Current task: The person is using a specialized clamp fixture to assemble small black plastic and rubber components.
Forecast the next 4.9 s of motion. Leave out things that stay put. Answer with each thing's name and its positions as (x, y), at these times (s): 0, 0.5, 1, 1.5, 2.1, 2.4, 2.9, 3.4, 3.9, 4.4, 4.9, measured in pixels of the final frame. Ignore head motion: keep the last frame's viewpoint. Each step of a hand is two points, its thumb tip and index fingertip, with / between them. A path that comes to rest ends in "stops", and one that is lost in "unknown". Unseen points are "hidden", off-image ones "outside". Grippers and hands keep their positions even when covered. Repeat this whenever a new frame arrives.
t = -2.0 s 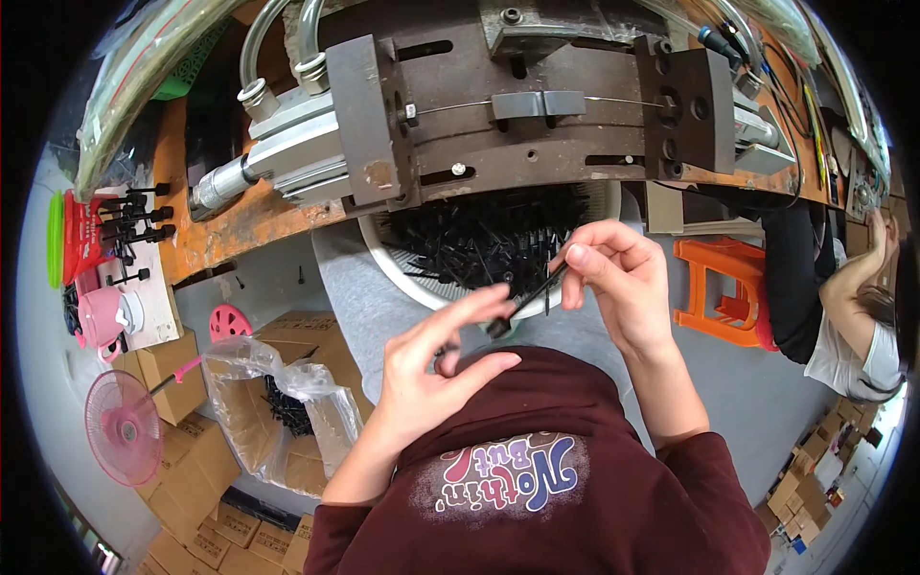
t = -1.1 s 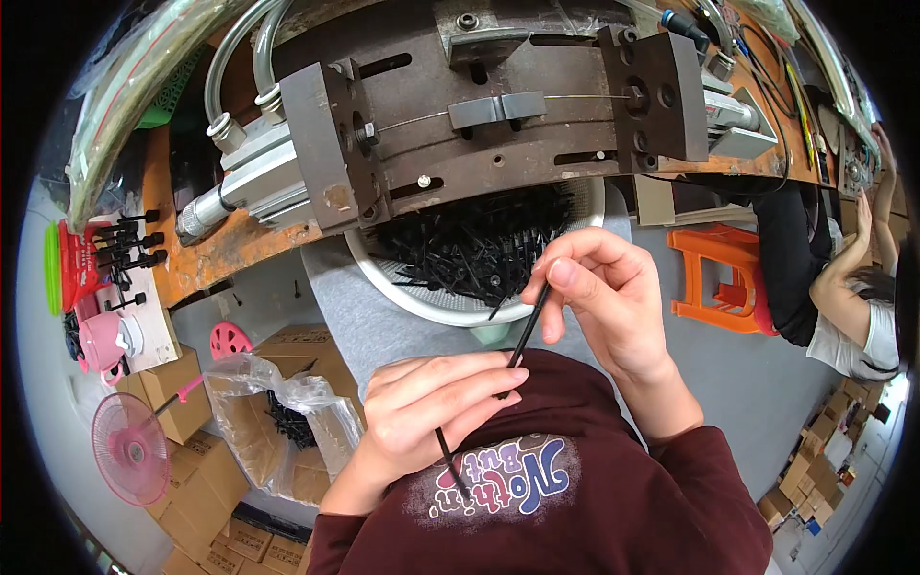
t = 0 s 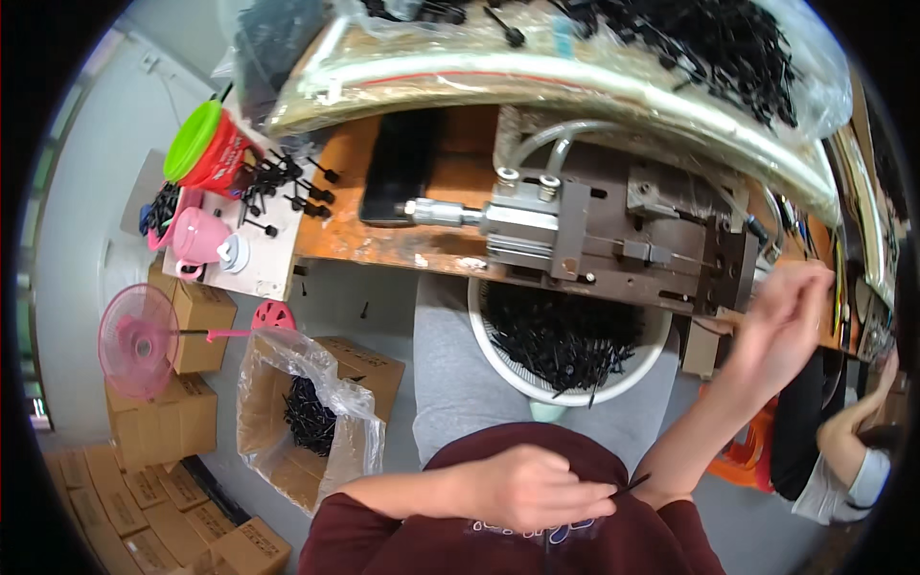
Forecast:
black plastic stem with round head: hidden hidden (169, 114) (278, 221) (280, 214) (470, 419) (524, 426) (511, 461) (509, 484) stops
black plastic stem with round head: hidden hidden hidden hidden hidden (518, 350) (581, 365) (595, 395) (612, 388) stops
small thin metal tool: hidden hidden hidden hidden hidden (589, 349) (611, 348) (630, 353) (635, 361) (632, 365) hidden
right hand: (822, 276)/(808, 280) (730, 343)/(714, 339) (653, 352)/(652, 336) (637, 356)/(641, 337) (632, 366)/(635, 347) (607, 338)/(594, 332) (630, 331)/(615, 329) (650, 330)/(629, 337) (653, 337)/(629, 347) (647, 345)/(627, 350) (642, 355)/(627, 355)

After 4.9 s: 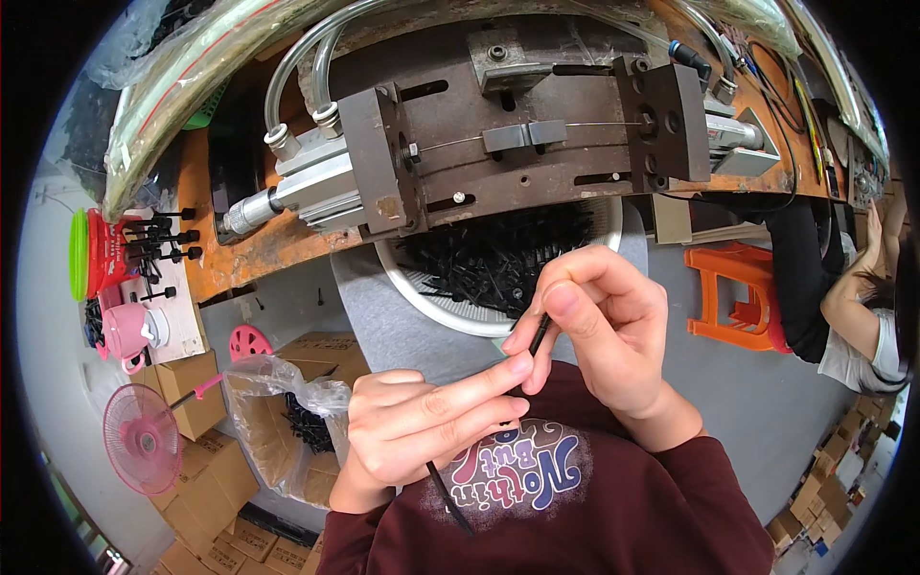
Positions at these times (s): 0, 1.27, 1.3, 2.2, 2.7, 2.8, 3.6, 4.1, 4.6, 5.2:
black plastic stem with round head: (444, 492) (524, 128) (526, 127) hidden hidden hidden hidden hidden hidden hidden
black plastic stem with round head: (535, 345) (584, 275) (582, 273) (583, 288) (579, 321) (577, 325) hidden hidden hidden hidden
left hand: (505, 422)/(505, 403) (544, 240)/(543, 196) (547, 244)/(547, 196) (566, 383)/(571, 349) (558, 415)/(548, 379) (558, 419)/(553, 379) unknown
right hand: (554, 291)/(532, 295) (609, 290)/(611, 239) (607, 286)/(607, 242) (622, 244)/(571, 265) (680, 223)/(570, 237) (676, 231)/(568, 243) (650, 267)/(620, 262) (647, 265)/(618, 260) (659, 294)/(633, 285) (633, 262)/(608, 251)

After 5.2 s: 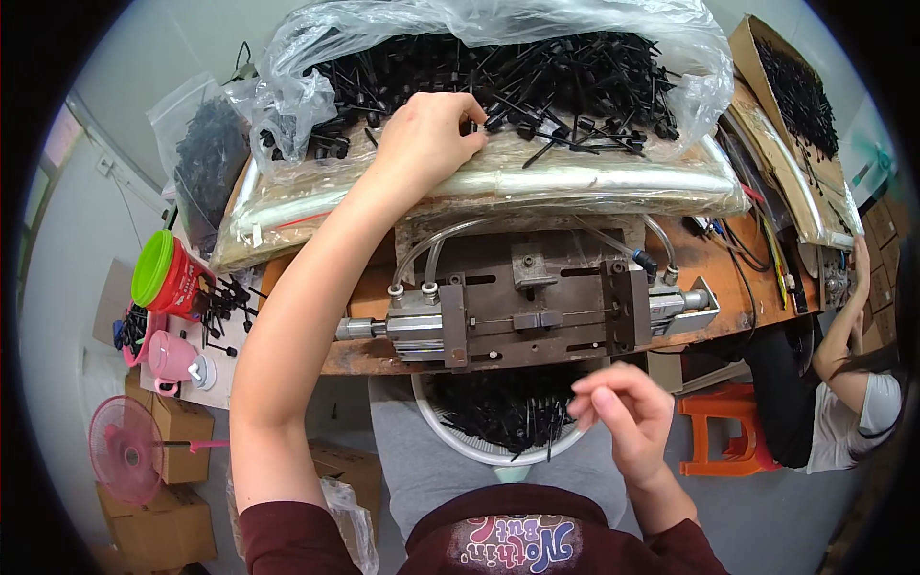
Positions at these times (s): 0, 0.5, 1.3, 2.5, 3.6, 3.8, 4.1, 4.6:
black plastic stem with round head: (467, 128) (545, 318) (542, 315) hidden hidden hidden hidden hidden
black plastic stem with round head: hidden hidden (564, 243) (543, 317) hidden hidden hidden hidden
bunch of black plastic stems: hidden hidden hidden hidden (499, 143) (488, 145) (482, 137) (582, 56)
left hand: (483, 135)/(476, 114) (534, 399)/(543, 371) (543, 375)/(543, 361) (530, 463)/(534, 443) (546, 473)/(562, 436) (545, 473)/(559, 437) (544, 475)/(557, 442) (546, 478)/(557, 445)
right hand: (594, 393)/(580, 387) (538, 114)/(540, 94) (569, 308)/(577, 264) (554, 380)/(554, 360) (531, 122)/(498, 97) (531, 146)/(495, 128) (516, 141)/(485, 120) (544, 73)/(547, 71)

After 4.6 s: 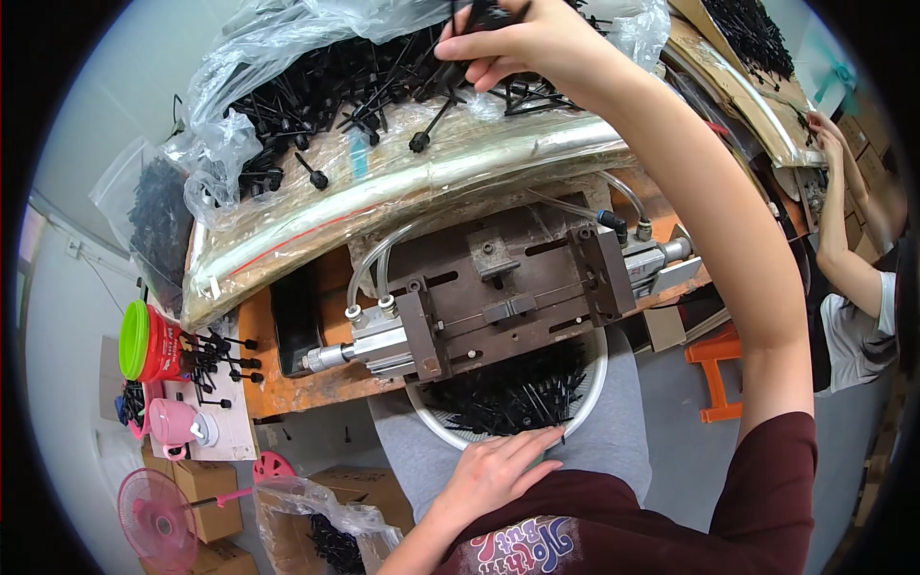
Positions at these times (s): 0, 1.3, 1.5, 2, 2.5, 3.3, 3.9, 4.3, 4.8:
bunch of black plastic stems: (482, 20) (603, 350) (608, 352) (616, 351) (584, 364) (611, 359) (584, 361) (609, 350) (611, 386)
black plastic stem with round head: hidden hidden hidden hidden hidden hidden hidden (506, 325) (506, 306)
left hand: (556, 466)/(560, 431) (526, 383)/(522, 357) (531, 370)/(523, 348) (526, 371)/(521, 350) (589, 445)/(572, 393) (529, 371)/(523, 349) (593, 469)/(583, 421) (527, 394)/(525, 360) (523, 373)/(520, 350)
right hand: (444, 49)/(450, 47) (573, 349)/(579, 331) (578, 355)/(587, 338) (581, 359)/(604, 342) (577, 383)/(572, 359) (588, 365)/(594, 351) (573, 383)/(567, 363) (582, 364)/(596, 350) (593, 405)/(620, 368)

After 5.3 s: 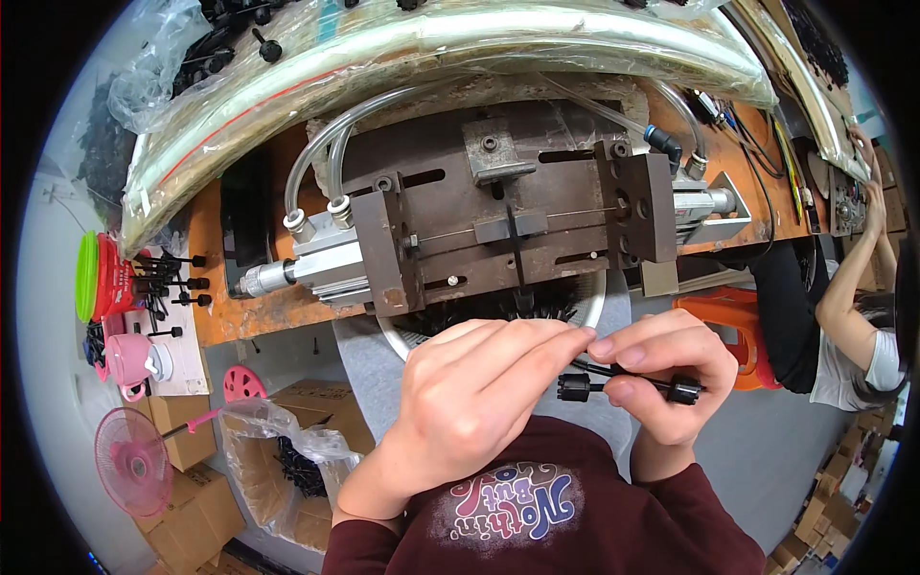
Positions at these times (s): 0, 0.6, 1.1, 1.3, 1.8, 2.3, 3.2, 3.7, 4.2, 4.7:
bunch of black plastic stems: (630, 379) (670, 335) (667, 329) (665, 330) (658, 330) (648, 342) hidden hidden hidden hidden
black plastic stem with round head: hidden (503, 258) (509, 225) (510, 223) (510, 223) (514, 247) hidden hidden hidden hidden
black plastic stem with round head: hidden hidden hidden hidden hidden hidden (654, 311) (620, 310) (573, 307) (514, 236)
left hand: (542, 359)/(576, 333) (531, 341)/(534, 303) (510, 317)/(513, 286) (514, 310)/(516, 284) (513, 316)/(515, 289) (565, 394)/(596, 365) (532, 315)/(526, 290) (525, 309)/(519, 281) (524, 310)/(519, 287) (517, 416)/(517, 389)
right hand: (596, 388)/(620, 358) (675, 330)/(702, 297) (670, 327)/(696, 296) (668, 328)/(694, 297) (660, 328)/(685, 299) (616, 350)/(626, 316) (607, 407)/(644, 349) (569, 383)/(594, 354) (558, 378)/(563, 354) (549, 332)/(546, 306)

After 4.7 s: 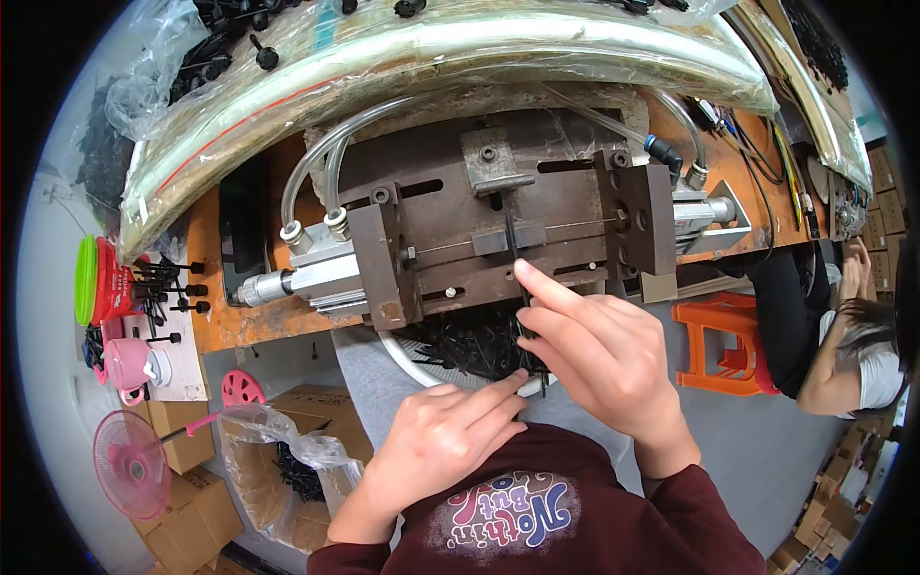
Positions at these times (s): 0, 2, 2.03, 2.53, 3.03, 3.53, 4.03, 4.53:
bunch of black plastic stems: hidden outside outside (532, 295) (555, 355) (570, 352) hidden hidden
left hand: (515, 426)/(515, 400) (523, 440)/(527, 400) (525, 440)/(528, 400) (536, 399)/(524, 349) (547, 433)/(545, 387) (542, 457)/(543, 409) (524, 455)/(517, 423) (399, 519)/(369, 486)
right hand: (548, 344)/(545, 318) outside outside (536, 295)/(534, 308) (565, 324)/(543, 343) (598, 335)/(575, 311) (565, 248)/(550, 188) (433, 202)/(410, 147)

